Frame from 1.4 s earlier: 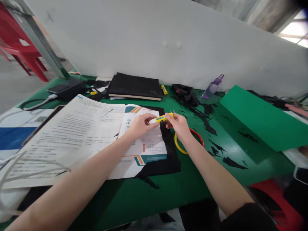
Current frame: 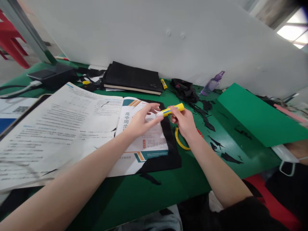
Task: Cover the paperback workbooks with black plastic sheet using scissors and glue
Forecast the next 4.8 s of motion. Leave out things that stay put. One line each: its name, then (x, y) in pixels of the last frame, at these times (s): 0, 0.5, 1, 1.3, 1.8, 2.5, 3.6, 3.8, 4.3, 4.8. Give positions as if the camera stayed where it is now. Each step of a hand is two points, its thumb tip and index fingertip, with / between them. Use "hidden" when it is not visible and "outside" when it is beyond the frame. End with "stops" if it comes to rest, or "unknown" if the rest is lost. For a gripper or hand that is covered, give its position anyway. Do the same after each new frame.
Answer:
yellow and white glue stick: (171, 110) (167, 121) (162, 130) (162, 129) (160, 125) (153, 127) (150, 121) (152, 122) (154, 122) (154, 121)
left hand: (160, 117)/(160, 110) (155, 122)/(161, 122) (153, 123)/(161, 117) (155, 125)/(162, 119) (157, 113)/(157, 121) (154, 127)/(146, 130) (145, 123)/(141, 125) (149, 123)/(144, 126) (151, 125)/(145, 126) (153, 124)/(149, 123)
right hand: (171, 107)/(170, 111) (164, 115)/(165, 120) (159, 128)/(158, 131) (157, 130)/(160, 131) (153, 132)/(158, 126) (157, 139)/(156, 128) (167, 131)/(170, 134) (167, 130)/(170, 135) (167, 131)/(166, 128) (168, 131)/(164, 125)

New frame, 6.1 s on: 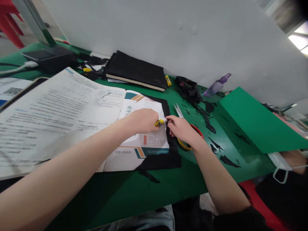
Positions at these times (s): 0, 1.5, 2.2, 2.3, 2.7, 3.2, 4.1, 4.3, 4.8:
yellow and white glue stick: (160, 122) (159, 124) (160, 126) (160, 126) (160, 127) (160, 128) (158, 132) (160, 132) (163, 132)
left hand: (156, 127)/(151, 129) (156, 129)/(150, 130) (156, 131)/(150, 131) (156, 131)/(149, 132) (156, 132)/(150, 133) (155, 133)/(150, 133) (149, 134)/(149, 137) (152, 135)/(149, 137) (156, 136)/(154, 137)
right hand: (170, 123)/(164, 119) (176, 116)/(173, 108) (176, 115)/(173, 108) (175, 114)/(173, 108) (175, 115)/(172, 109) (175, 116)/(173, 110) (173, 122)/(170, 120) stops

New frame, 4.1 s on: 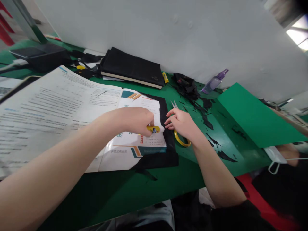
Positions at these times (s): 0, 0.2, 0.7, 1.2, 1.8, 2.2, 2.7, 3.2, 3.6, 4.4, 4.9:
yellow and white glue stick: (154, 130) (156, 130) (160, 129) (159, 130) (158, 131) (158, 132) (160, 136) (159, 141) (159, 123) (153, 103) (153, 103)
left hand: (146, 132)/(146, 134) (149, 133)/(146, 135) (153, 133)/(151, 134) (152, 133)/(148, 135) (151, 134)/(147, 135) (151, 136)/(146, 137) (151, 139)/(147, 141) (150, 143)/(147, 145) (153, 127)/(153, 127) (154, 103)/(156, 103) (154, 104)/(156, 104)
right hand: (170, 119)/(167, 117) (170, 119)/(167, 116) (171, 119)/(169, 115) (164, 117)/(168, 114) (164, 123)/(166, 119) (163, 123)/(166, 119) (164, 124)/(166, 120) (164, 124)/(166, 120) (163, 123)/(165, 119) (164, 122)/(163, 123) (165, 137)/(163, 137)

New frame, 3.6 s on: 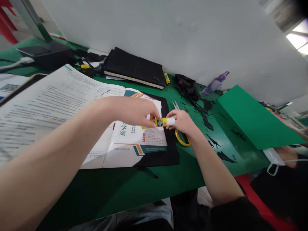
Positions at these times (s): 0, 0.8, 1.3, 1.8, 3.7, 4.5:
yellow and white glue stick: (162, 122) (155, 103) (155, 103) (155, 103) (153, 102) (150, 100)
scissors with red and yellow handles: (183, 131) (183, 131) (183, 131) (183, 131) (202, 127) (200, 141)
left hand: (155, 126)/(155, 127) (156, 103)/(158, 103) (156, 104)/(158, 104) (156, 104)/(158, 105) (154, 100)/(156, 104) (151, 98)/(152, 98)
right hand: (164, 122)/(167, 119) (165, 122)/(164, 123) (166, 136)/(165, 137) (162, 142)/(165, 144) (196, 136)/(195, 132) (191, 161)/(205, 146)

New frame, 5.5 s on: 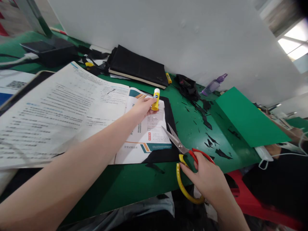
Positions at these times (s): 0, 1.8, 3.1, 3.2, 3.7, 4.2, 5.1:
yellow and white glue stick: (155, 100) (156, 100) (159, 110) stops
scissors with red and yellow handles: (184, 153) (196, 143) (202, 141) (202, 141) (199, 141) (198, 141) (202, 140)
left hand: (157, 98)/(157, 100) (159, 99)/(160, 101) (167, 129)/(170, 125) (170, 136)/(172, 129) (175, 140)/(170, 138) (169, 130)/(165, 132) (170, 135)/(167, 137)
right hand: (184, 163)/(192, 159) (194, 154)/(199, 147) (202, 148)/(202, 144) (202, 147)/(202, 143) (198, 146)/(198, 141) (197, 145)/(197, 141) (197, 151)/(200, 143)

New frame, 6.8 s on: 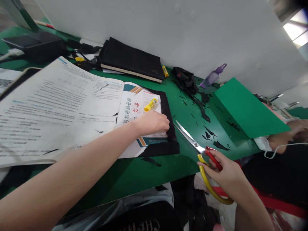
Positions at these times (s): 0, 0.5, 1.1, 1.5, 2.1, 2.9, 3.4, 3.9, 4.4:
scissors with red and yellow handles: (202, 153) (210, 156) (202, 151) (201, 150) (196, 150) (198, 147) (197, 145) (197, 138) (202, 118)
left hand: (166, 127)/(163, 131) (166, 120)/(165, 123) (162, 120)/(159, 122) (165, 121)/(161, 123) (163, 116)/(162, 122) (161, 120)/(160, 124) (161, 120)/(159, 126) (159, 112)/(159, 118) (157, 108)/(156, 113)
right hand: (199, 163)/(204, 155) (208, 170)/(214, 161) (200, 161)/(207, 154) (199, 161)/(206, 154) (195, 163)/(201, 150) (195, 157)/(202, 150) (194, 154)/(202, 150) (193, 148)/(202, 144) (193, 128)/(205, 126)

